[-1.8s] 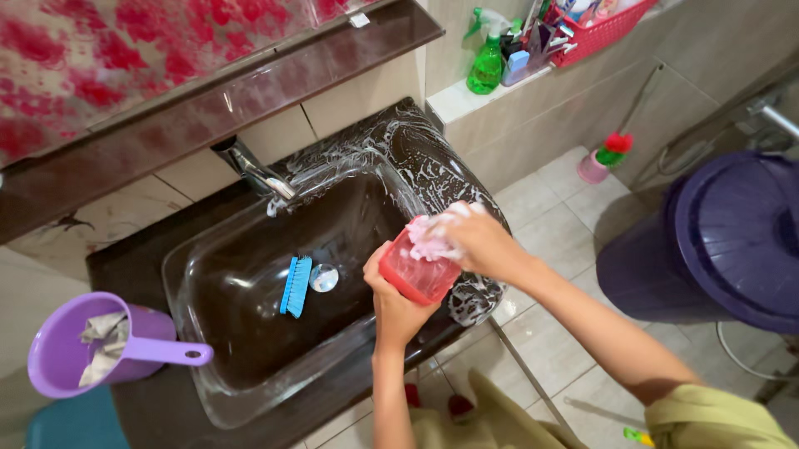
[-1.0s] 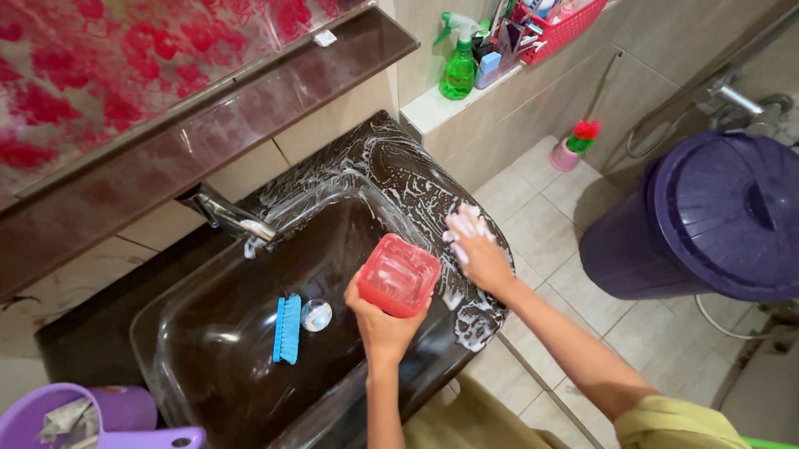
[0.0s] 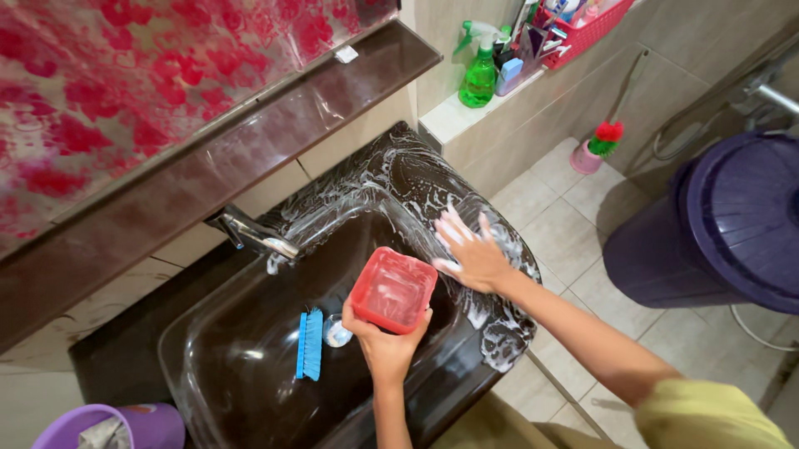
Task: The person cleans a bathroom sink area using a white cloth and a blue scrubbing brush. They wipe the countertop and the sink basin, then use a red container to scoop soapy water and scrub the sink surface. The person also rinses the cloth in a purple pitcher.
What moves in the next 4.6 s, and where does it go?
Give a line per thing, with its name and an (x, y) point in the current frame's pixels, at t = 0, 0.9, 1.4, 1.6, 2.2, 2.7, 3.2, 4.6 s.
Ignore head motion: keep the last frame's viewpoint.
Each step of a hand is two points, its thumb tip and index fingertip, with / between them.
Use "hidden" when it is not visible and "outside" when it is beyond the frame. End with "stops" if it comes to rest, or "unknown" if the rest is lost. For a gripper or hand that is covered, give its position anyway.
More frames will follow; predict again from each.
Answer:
red square plastic container: (393, 291) (395, 283) (392, 278) (391, 276) (385, 283) (382, 315) (370, 335) (376, 373)
soapy pinkish-white cloth: (459, 241) (457, 201) (417, 199) (437, 191) (439, 227) (447, 318) (459, 336) (420, 351)
left hand: (428, 312)/(353, 294) (428, 305)/(355, 284) (425, 300)/(354, 278) (423, 299)/(352, 279) (420, 304)/(347, 288) (423, 334)/(341, 319) (411, 349)/(326, 346) (423, 383)/(332, 388)
right hand: (439, 261)/(443, 228) (439, 213)/(447, 180) (408, 217)/(411, 185) (421, 197)/(427, 166) (446, 237)/(428, 228) (439, 330)/(432, 315) (456, 344)/(441, 336) (411, 370)/(400, 356)

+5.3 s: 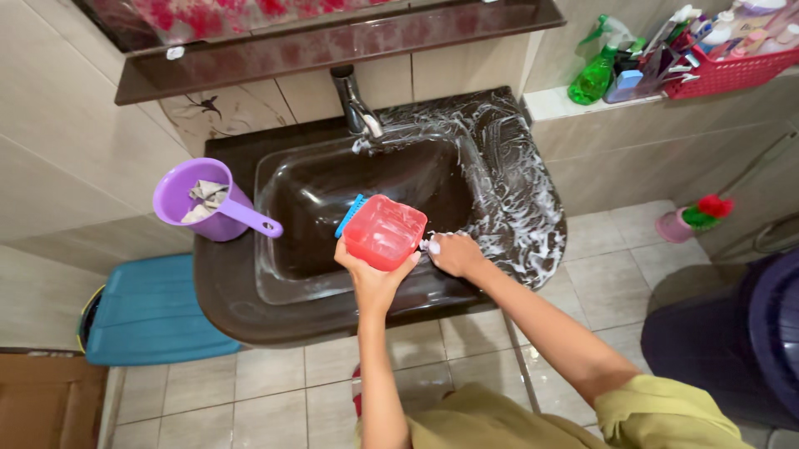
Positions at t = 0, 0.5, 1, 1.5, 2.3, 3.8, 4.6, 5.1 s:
red square plastic container: (383, 232) (347, 230) (339, 227) (341, 231) (349, 246) (374, 261) (344, 254) (344, 251)
soapy pinkish-white cloth: (432, 246) (406, 254) (404, 255) (396, 268) (426, 258) (474, 259) (456, 263) (432, 272)
left hand: (415, 254)/(351, 231) (374, 255)/(315, 224) (363, 254)/(311, 220) (362, 257)/(310, 222) (372, 273)/(318, 238) (402, 287)/(343, 254) (369, 279)/(315, 247) (367, 278)/(315, 243)
right hand: (427, 249)/(436, 248) (403, 257)/(411, 257) (395, 268)/(394, 257) (382, 279)/(381, 270) (415, 268)/(412, 251) (464, 264)/(469, 259) (446, 266)/(454, 264) (423, 276)/(422, 271)

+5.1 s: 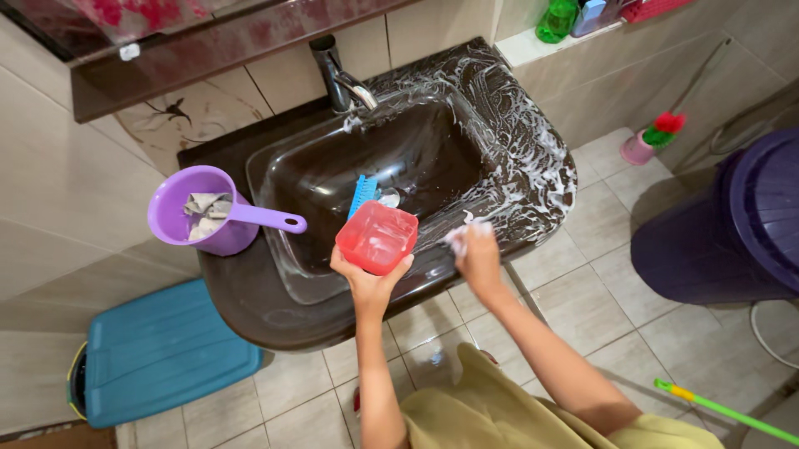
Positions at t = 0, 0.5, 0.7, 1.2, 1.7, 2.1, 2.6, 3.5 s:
red square plastic container: (377, 237) (367, 242) (347, 242) (339, 249) (335, 253) (339, 251) (341, 249) (346, 246)
soapy pinkish-white cloth: (463, 237) (435, 249) (421, 251) (403, 262) (395, 272) (391, 282) (417, 279) (423, 289)
left hand: (408, 258)/(344, 236) (397, 263)/(335, 242) (380, 262)/(317, 244) (371, 268)/(311, 252) (367, 272)/(307, 255) (369, 270)/(309, 255) (368, 275)/(311, 244) (372, 275)/(316, 241)
right hand: (454, 243)/(453, 239) (425, 256)/(425, 254) (414, 255)/(415, 253) (400, 268)/(402, 260) (394, 278)/(394, 264) (391, 276)/(392, 266) (401, 284)/(405, 270) (419, 291)/(421, 275)

